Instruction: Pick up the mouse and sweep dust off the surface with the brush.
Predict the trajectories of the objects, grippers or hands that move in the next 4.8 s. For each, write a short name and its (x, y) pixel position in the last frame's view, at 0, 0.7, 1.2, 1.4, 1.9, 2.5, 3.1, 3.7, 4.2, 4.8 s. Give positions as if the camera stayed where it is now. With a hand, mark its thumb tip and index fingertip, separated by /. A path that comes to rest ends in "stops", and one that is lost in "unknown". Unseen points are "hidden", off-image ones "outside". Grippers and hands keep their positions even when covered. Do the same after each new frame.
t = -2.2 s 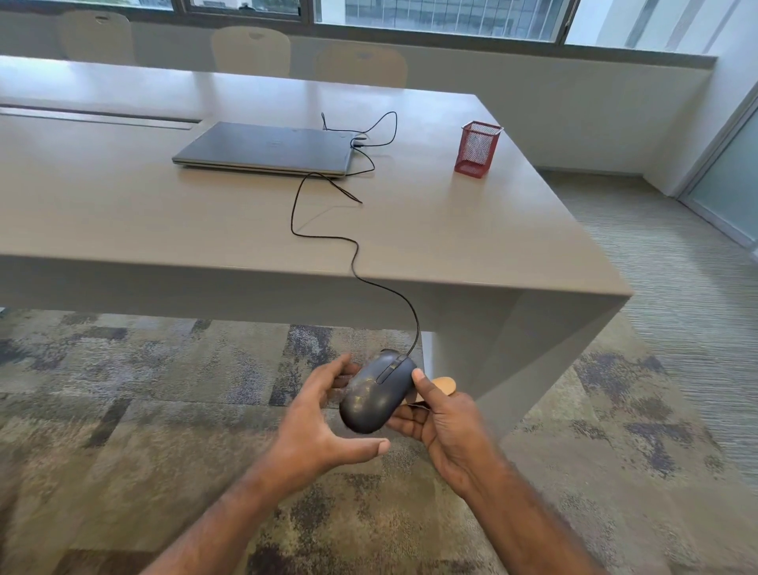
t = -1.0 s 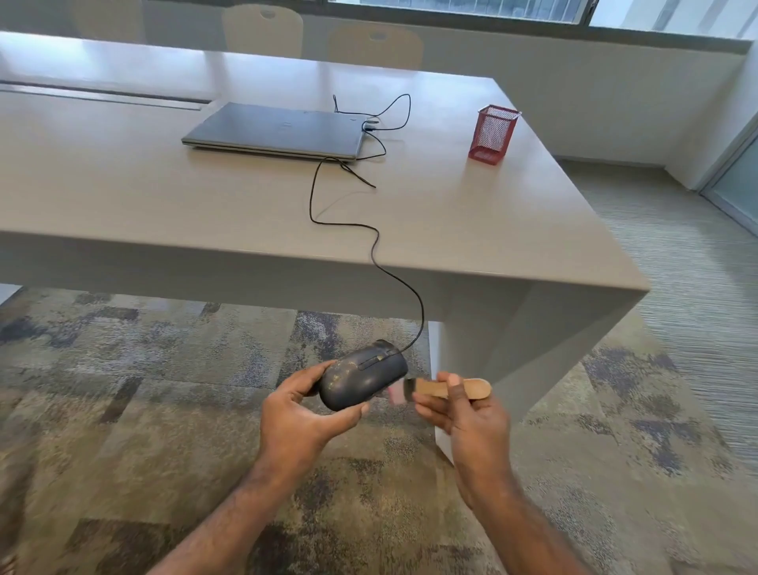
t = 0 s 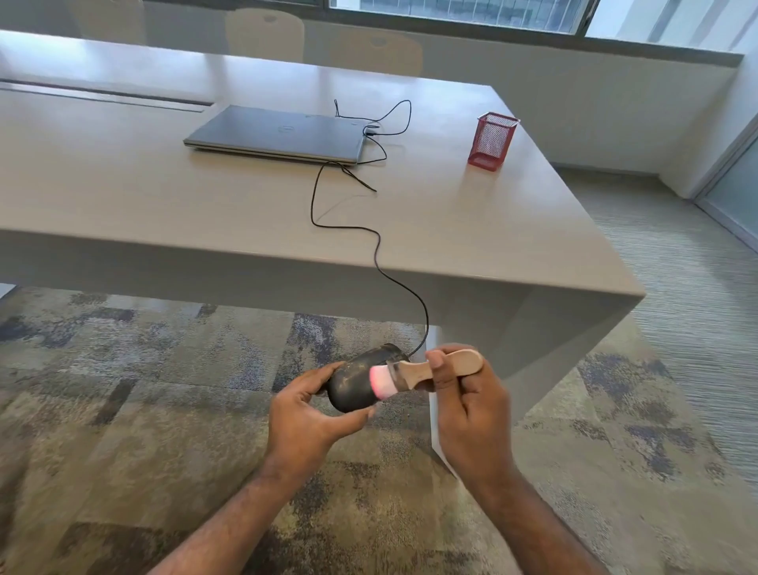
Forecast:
black wired computer mouse: (366, 378) (366, 383) (368, 386) (370, 389) (377, 397) (378, 395) (372, 402) (382, 386) (369, 397) (377, 392)
wooden brush with pink bristles: (425, 371) (454, 354) (456, 345) (434, 347) (381, 377) (387, 367) (374, 360) (399, 320) (369, 365) (370, 354)
left hand: (373, 419)/(349, 367) (370, 425)/(350, 371) (369, 430)/(351, 377) (370, 429)/(351, 373) (381, 424)/(361, 369) (384, 422)/(367, 368) (390, 422)/(372, 376) (383, 426)/(366, 372) stops
right hand: (434, 350)/(423, 356) (468, 330)/(457, 338) (464, 318)/(456, 330) (450, 317)/(437, 329) (383, 351)/(375, 368) (392, 336)/(387, 355) (377, 322)/(378, 349) (397, 300)/(400, 304) (361, 372)/(363, 365) (367, 350)/(372, 342)

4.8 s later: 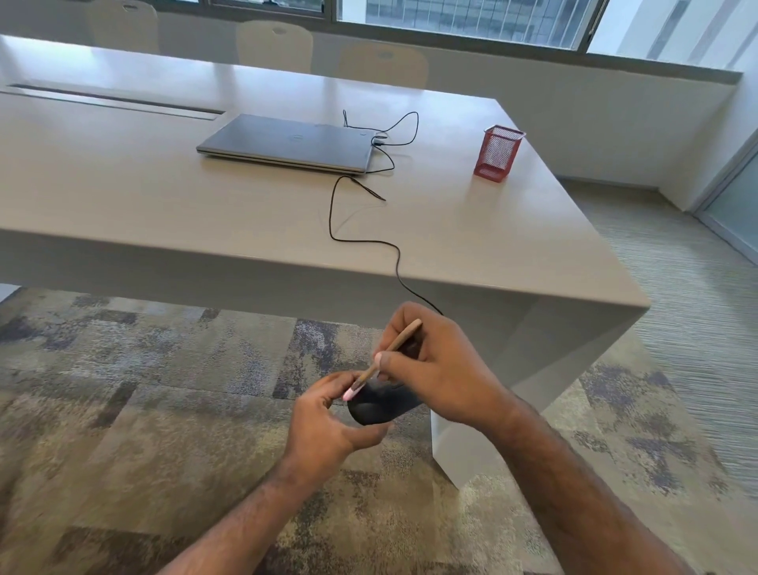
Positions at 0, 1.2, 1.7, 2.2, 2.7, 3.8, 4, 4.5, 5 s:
wooden brush with pink bristles: (381, 359) (401, 342) (406, 343) (410, 354) (426, 353) (434, 334) (423, 340) (400, 336) (386, 347)
right hand: (379, 355)/(384, 347) (393, 342)/(403, 336) (402, 343)/(411, 336) (408, 347)/(416, 340) (429, 347)/(434, 341) (431, 328)/(442, 326) (418, 332)/(429, 329) (394, 312)/(409, 317) (376, 319)/(391, 320)

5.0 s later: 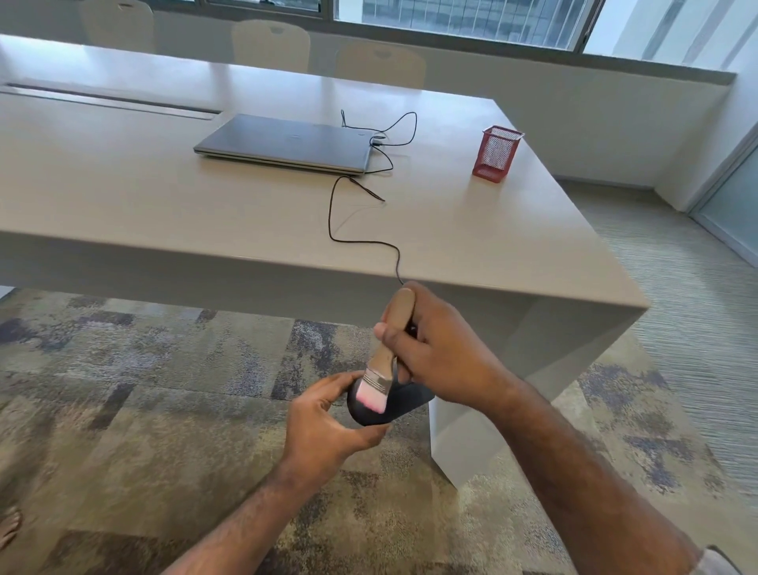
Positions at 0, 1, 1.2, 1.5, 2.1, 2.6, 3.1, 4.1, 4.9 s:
wooden brush with pink bristles: (387, 350) (413, 328) (402, 352) (432, 332) (436, 345) (460, 342) (448, 351) (444, 348) (468, 336)
right hand: (377, 321)/(392, 323) (412, 298)/(423, 302) (394, 326)/(406, 328) (432, 308)/(441, 310) (437, 323)/(446, 322) (461, 322)/(472, 323) (441, 350)/(452, 342) (441, 342)/(452, 336) (470, 331)/(478, 326)

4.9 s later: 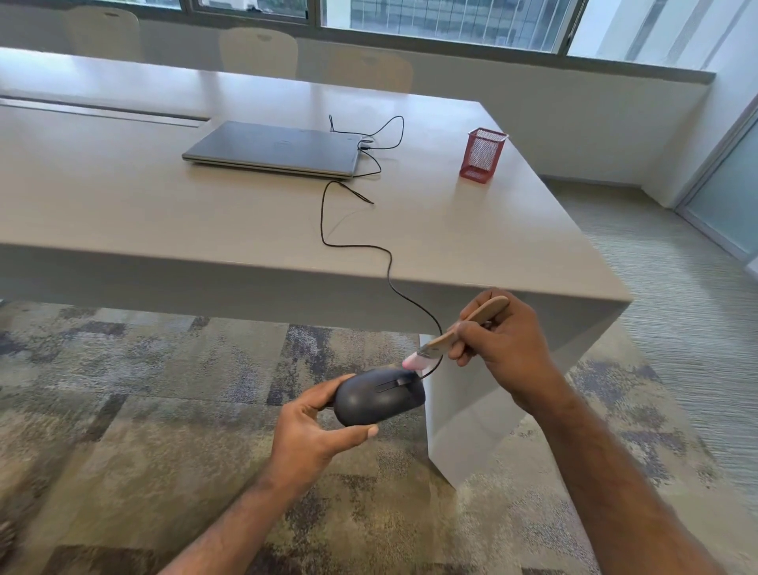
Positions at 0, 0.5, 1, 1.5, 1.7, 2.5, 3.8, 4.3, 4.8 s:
black wired computer mouse: (379, 396) (382, 395) (382, 398) (384, 400) (384, 402) (384, 406) stops
wooden brush with pink bristles: (455, 333) (456, 331) (451, 322) (440, 318) (429, 326) (428, 314) (418, 322) (421, 324) (424, 330)
left hand: (377, 434)/(361, 378) (381, 438)/(366, 378) (385, 439)/(365, 379) (384, 440)/(367, 379) (385, 440)/(368, 379) (381, 451)/(368, 385) stops
right hand: (457, 328)/(464, 322) (458, 324)/(465, 318) (453, 311)/(459, 309) (442, 304)/(447, 299) (430, 307)/(432, 303) (429, 293)/(433, 279) (416, 303)/(420, 309) (419, 313)/(421, 318) (423, 313)/(427, 326)

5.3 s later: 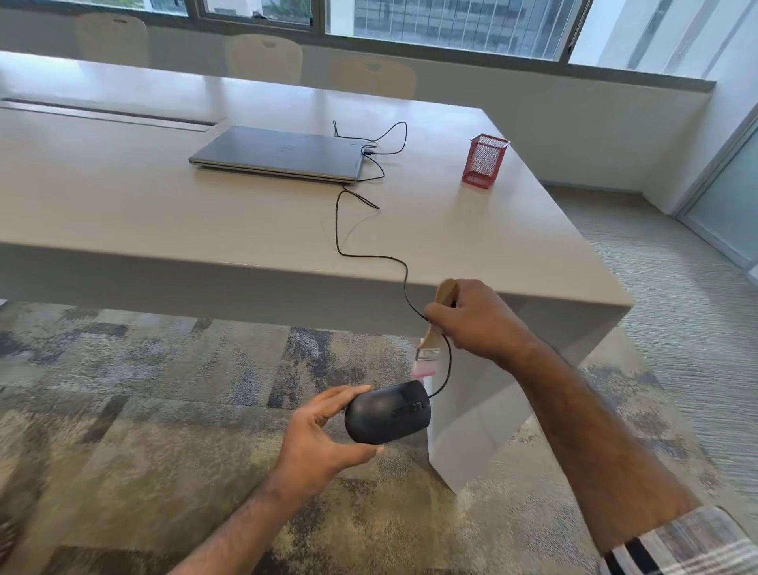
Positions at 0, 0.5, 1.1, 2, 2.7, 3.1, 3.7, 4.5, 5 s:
black wired computer mouse: (387, 413) (384, 402) (381, 396) (377, 391) (375, 387) (374, 384) (375, 384) (364, 396) (389, 372)
wooden brush with pink bristles: (435, 328) (437, 321) (445, 331) (447, 336) (430, 352) (430, 350) (426, 342) (363, 342) (321, 413)
left hand: (380, 458)/(375, 390) (384, 448)/(369, 384) (381, 439)/(363, 383) (375, 422)/(361, 384) (377, 416)/(360, 377) (374, 416)/(355, 375) (383, 422)/(355, 375) (381, 425)/(356, 377) (358, 403)/(364, 393)
right hand: (427, 309)/(439, 321) (438, 302)/(447, 314) (451, 308)/(447, 315) (452, 314)/(450, 320) (432, 344)/(426, 350) (436, 338)/(430, 343) (431, 316)/(428, 328) (353, 334)/(362, 353) (340, 405)/(317, 409)

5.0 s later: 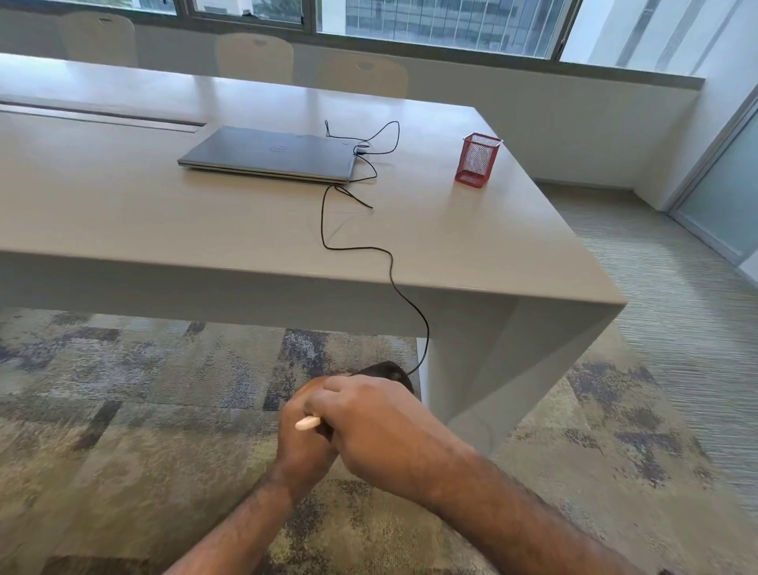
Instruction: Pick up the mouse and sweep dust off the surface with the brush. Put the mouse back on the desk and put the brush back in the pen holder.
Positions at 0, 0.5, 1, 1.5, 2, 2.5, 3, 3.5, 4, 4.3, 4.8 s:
black wired computer mouse: (384, 376) (360, 392) (369, 387) (367, 382) (361, 378) (367, 374) (365, 374) (366, 338) (372, 317) (385, 300) (408, 266)
wooden brush with pink bristles: (314, 421) (361, 355) (381, 350) (402, 354) (426, 347) (409, 350) (447, 338) (479, 331) (433, 322) (440, 308) (454, 266)
left hand: (353, 408)/(358, 398) (372, 416)/(348, 389) (373, 418)/(350, 374) (373, 413)/(347, 372) (366, 411)/(340, 372) (372, 409)/(345, 366) (371, 409)/(346, 363) (377, 373)/(341, 330) (391, 349)/(350, 313) (397, 340)/(365, 300) (406, 318)/(394, 272)
right hand: (333, 412)/(310, 416) (354, 338)/(364, 362) (377, 328)/(387, 356) (402, 337)/(400, 345) (428, 330)/(424, 337) (422, 333)/(411, 336) (449, 325)/(443, 332) (473, 330)/(460, 317) (415, 326)/(408, 322) (415, 310)/(411, 308) (417, 278)/(429, 262)

